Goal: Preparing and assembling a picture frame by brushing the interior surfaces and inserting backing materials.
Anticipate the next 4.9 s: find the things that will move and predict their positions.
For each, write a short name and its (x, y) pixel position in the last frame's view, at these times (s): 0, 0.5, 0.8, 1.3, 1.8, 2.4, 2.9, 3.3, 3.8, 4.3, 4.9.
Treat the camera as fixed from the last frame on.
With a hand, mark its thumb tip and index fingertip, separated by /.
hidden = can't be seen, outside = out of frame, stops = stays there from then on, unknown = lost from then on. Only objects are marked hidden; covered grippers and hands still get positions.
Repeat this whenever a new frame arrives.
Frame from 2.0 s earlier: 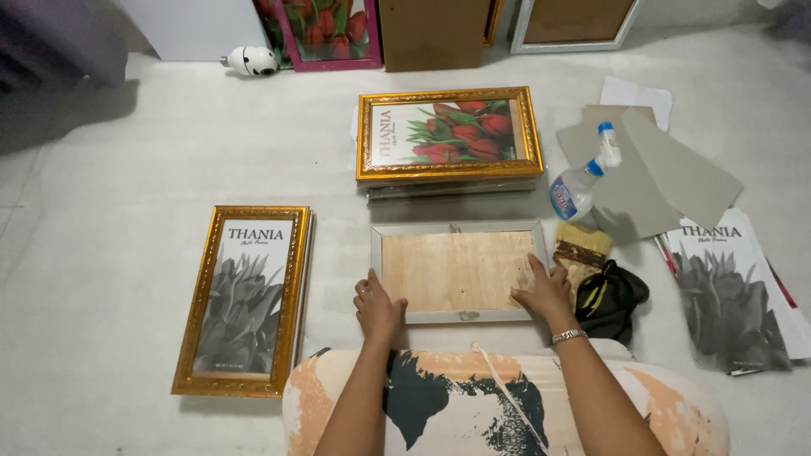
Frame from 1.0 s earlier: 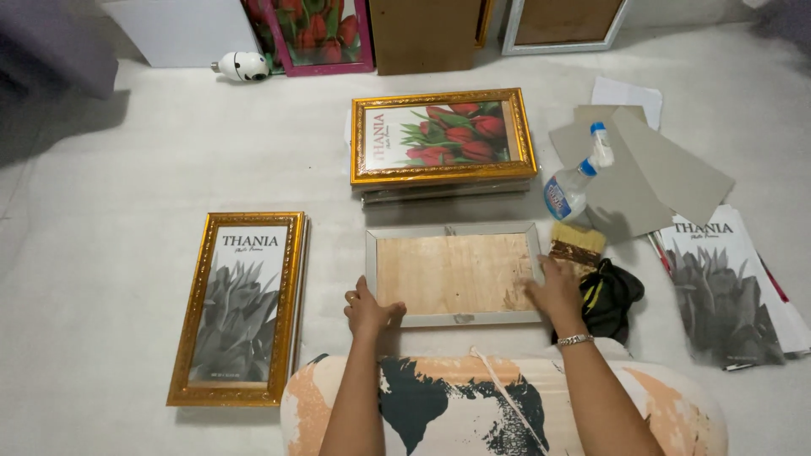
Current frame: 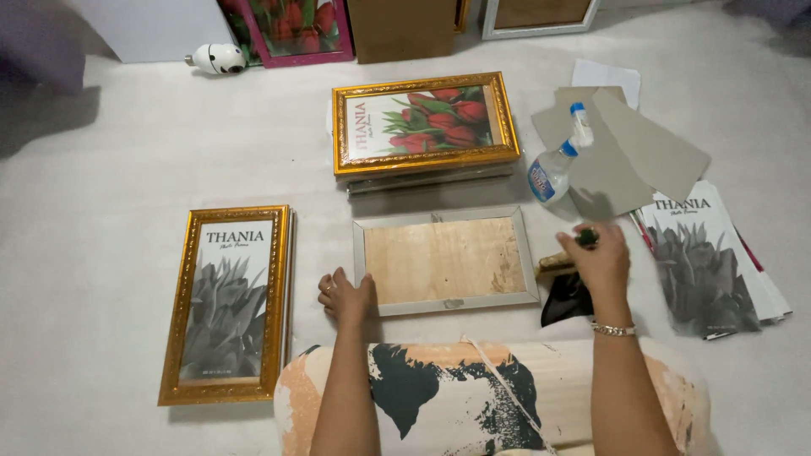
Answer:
wide wooden paintbrush with green handle tip: (566, 256) (549, 255) (537, 200) (526, 211) (363, 225) (506, 237) (422, 280) (523, 247) (380, 223) (378, 199) (535, 216)
left hand: (371, 275)/(342, 271) (371, 266)/(319, 267) (373, 264)/(320, 264) (378, 268)/(318, 265) (377, 272)/(315, 264) (375, 267)/(317, 266) (340, 258)/(317, 267) stops
right hand: (557, 240)/(578, 234) (533, 248)/(546, 244) (516, 187)/(539, 191) (514, 210)/(522, 214) (372, 236)/(365, 221) (498, 236)/(508, 229) (421, 282)/(426, 273) (526, 261)/(527, 251) (377, 221)/(385, 218) (371, 202)/(380, 199) (541, 216)/(550, 219)

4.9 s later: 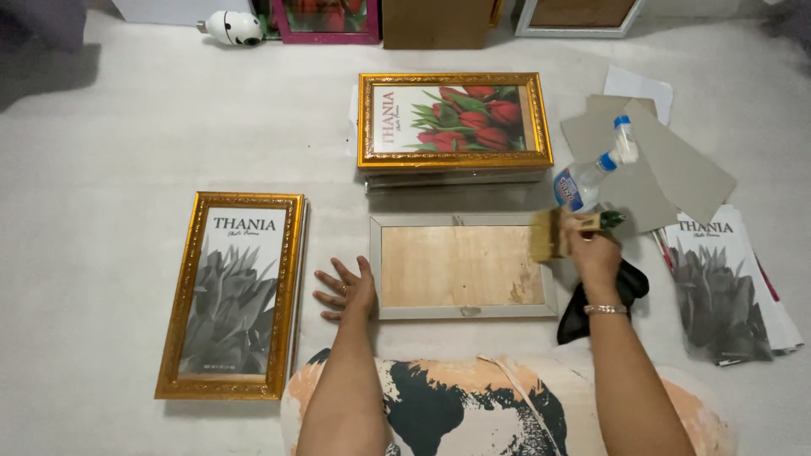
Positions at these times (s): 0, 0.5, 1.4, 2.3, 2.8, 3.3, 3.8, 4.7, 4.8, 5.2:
wide wooden paintbrush with green handle tip: (566, 231) (452, 245) (584, 262) (426, 272) (566, 281) (396, 297) (562, 276) (490, 284) (495, 261) (471, 275)
left hand: (360, 255)/(332, 264) (360, 256)/(333, 263) (359, 254)/(332, 261) (351, 257)/(332, 259) (353, 255)/(333, 259) (347, 259)/(332, 260) (390, 260)/(335, 261) (397, 263)/(332, 259) (395, 262)/(333, 260) (382, 259)/(332, 260)
right hand: (572, 231)/(580, 234) (443, 254)/(445, 238) (580, 262)/(592, 268) (418, 272)/(432, 273) (557, 287)/(567, 293) (385, 302)/(392, 286) (567, 274)/(564, 260) (492, 281)/(489, 272) (502, 257)/(502, 249) (481, 266)/(476, 258)

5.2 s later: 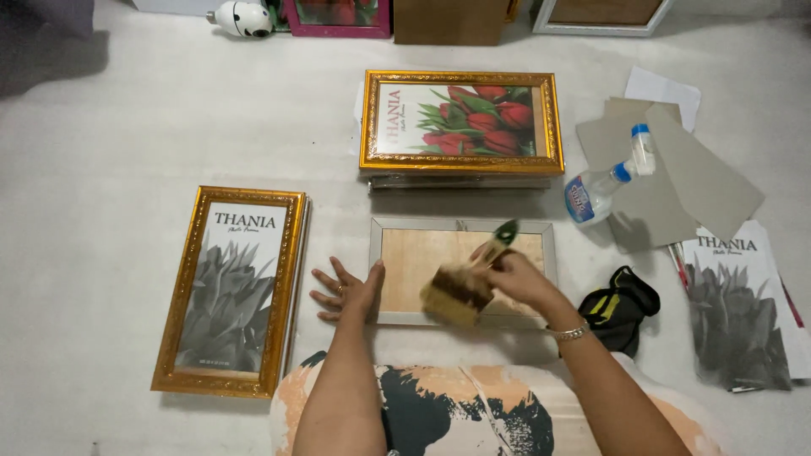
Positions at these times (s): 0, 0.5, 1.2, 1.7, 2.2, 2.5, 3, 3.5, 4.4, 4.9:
wide wooden paintbrush with green handle tip: (466, 281) (452, 227) (411, 286) (390, 226) (572, 238) (422, 264) (571, 269) (418, 291) (448, 299) (604, 258)
left hand: (380, 261)/(331, 260) (371, 255)/(333, 261) (355, 254)/(334, 260) (358, 254)/(334, 260) (361, 254)/(334, 260) (357, 254)/(335, 260) (358, 253)/(332, 260) (354, 253)/(332, 259) (356, 252)/(330, 259) (366, 257)/(329, 260)
right hand: (476, 273)/(472, 264) (448, 227)/(456, 216) (410, 279)/(407, 267) (389, 222)/(398, 211) (572, 233)/(580, 243) (424, 261)/(434, 248) (580, 277)/(593, 280) (420, 291)/(433, 284) (461, 302)/(463, 285) (607, 280)/(595, 256)

